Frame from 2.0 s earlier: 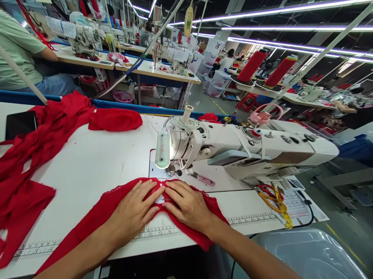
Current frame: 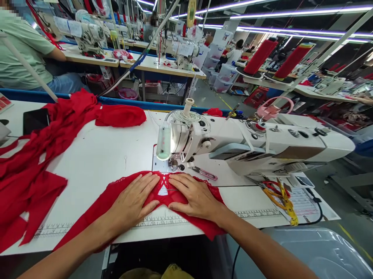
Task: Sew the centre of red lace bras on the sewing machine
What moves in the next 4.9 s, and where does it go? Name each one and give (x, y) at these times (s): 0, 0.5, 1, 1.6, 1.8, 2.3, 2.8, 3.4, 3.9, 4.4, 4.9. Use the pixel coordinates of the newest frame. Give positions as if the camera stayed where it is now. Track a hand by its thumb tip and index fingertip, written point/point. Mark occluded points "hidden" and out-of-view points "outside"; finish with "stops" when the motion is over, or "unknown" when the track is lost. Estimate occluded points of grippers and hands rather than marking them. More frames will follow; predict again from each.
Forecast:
left hand: (157, 200)/(160, 177) (155, 196)/(168, 184) (154, 198)/(161, 176) (157, 201)/(160, 175) (157, 200)/(160, 175) (157, 200)/(160, 175) (157, 200)/(160, 175) (157, 201)/(160, 184) (156, 201)/(159, 180) (156, 202)/(161, 178) (156, 200)/(161, 175)
right hand: (168, 205)/(167, 180) (169, 204)/(167, 180) (169, 204)/(166, 181) (171, 210)/(167, 181) (171, 210)/(167, 180) (171, 210)/(168, 180) (171, 209)/(167, 187) (171, 208)/(167, 188) (171, 209)/(167, 186) (172, 212)/(167, 183) (174, 211)/(168, 183)

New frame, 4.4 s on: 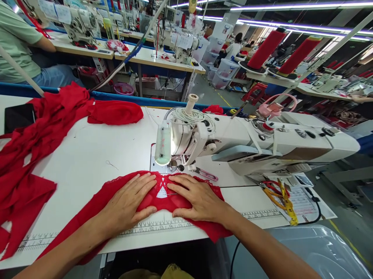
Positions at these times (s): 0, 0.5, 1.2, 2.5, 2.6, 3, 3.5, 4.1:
left hand: (155, 207)/(159, 181) (154, 205)/(160, 178) (154, 206)/(160, 178) (154, 206)/(160, 179) (155, 206)/(159, 179) (154, 206)/(160, 179) (154, 206)/(161, 181) (153, 205)/(163, 187)

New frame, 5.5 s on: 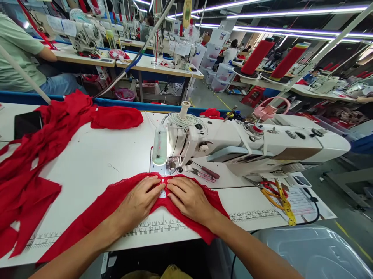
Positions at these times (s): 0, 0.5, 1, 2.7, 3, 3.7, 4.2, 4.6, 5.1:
right hand: (170, 193)/(166, 187) (165, 200)/(165, 182) (168, 178)/(167, 180) unknown

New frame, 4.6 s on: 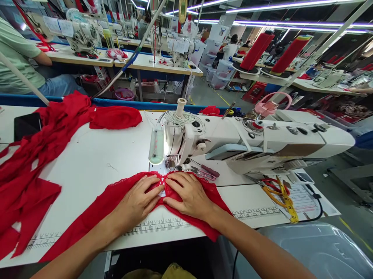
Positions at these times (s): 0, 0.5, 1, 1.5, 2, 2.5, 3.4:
red lace bra: (161, 198) (161, 199) (161, 198) (145, 218) (137, 231) (141, 236) (138, 253)
left hand: (159, 196)/(166, 187) (158, 196)/(166, 186) (158, 187)/(164, 182) (150, 184)/(156, 187) (147, 194)/(149, 198) (136, 207)/(139, 199) (139, 221)/(138, 233)
right hand: (164, 198)/(165, 182) (165, 198)/(165, 184) (187, 173)/(183, 172) (143, 253)/(138, 241) (156, 202)/(151, 199) (160, 204)/(152, 207) (154, 226)/(151, 234)

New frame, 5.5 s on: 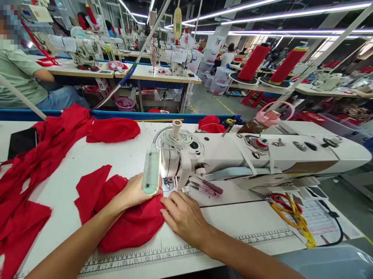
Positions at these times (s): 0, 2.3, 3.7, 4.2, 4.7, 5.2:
red lace bra: (125, 213) (115, 196) (129, 203) (122, 204) (119, 197) (127, 199)
right hand: (164, 206)/(162, 203) (178, 192)/(173, 195) (177, 197)/(175, 203) (176, 197)/(173, 201) (175, 198)/(172, 201) (179, 199)/(173, 200)

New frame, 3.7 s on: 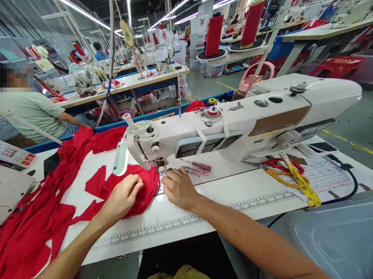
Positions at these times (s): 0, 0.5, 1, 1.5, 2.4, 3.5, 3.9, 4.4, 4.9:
red lace bra: (122, 191) (119, 193) (113, 187) (121, 188) (116, 192) (117, 191) stops
left hand: (144, 182)/(139, 192) (144, 198)/(151, 200) (149, 177)/(149, 179) (155, 187)/(159, 192) (158, 191)/(159, 181) (155, 188)/(158, 179) (155, 185)/(157, 175) (153, 189)/(159, 183) (144, 190)/(157, 182)
right hand: (167, 182)/(167, 187) (167, 182)/(165, 186) (166, 183)/(164, 186) (169, 183)/(165, 185) (169, 187)/(161, 189) (171, 184)/(159, 183) (175, 183)/(162, 184) (176, 185)/(164, 187) (177, 185)/(165, 187)

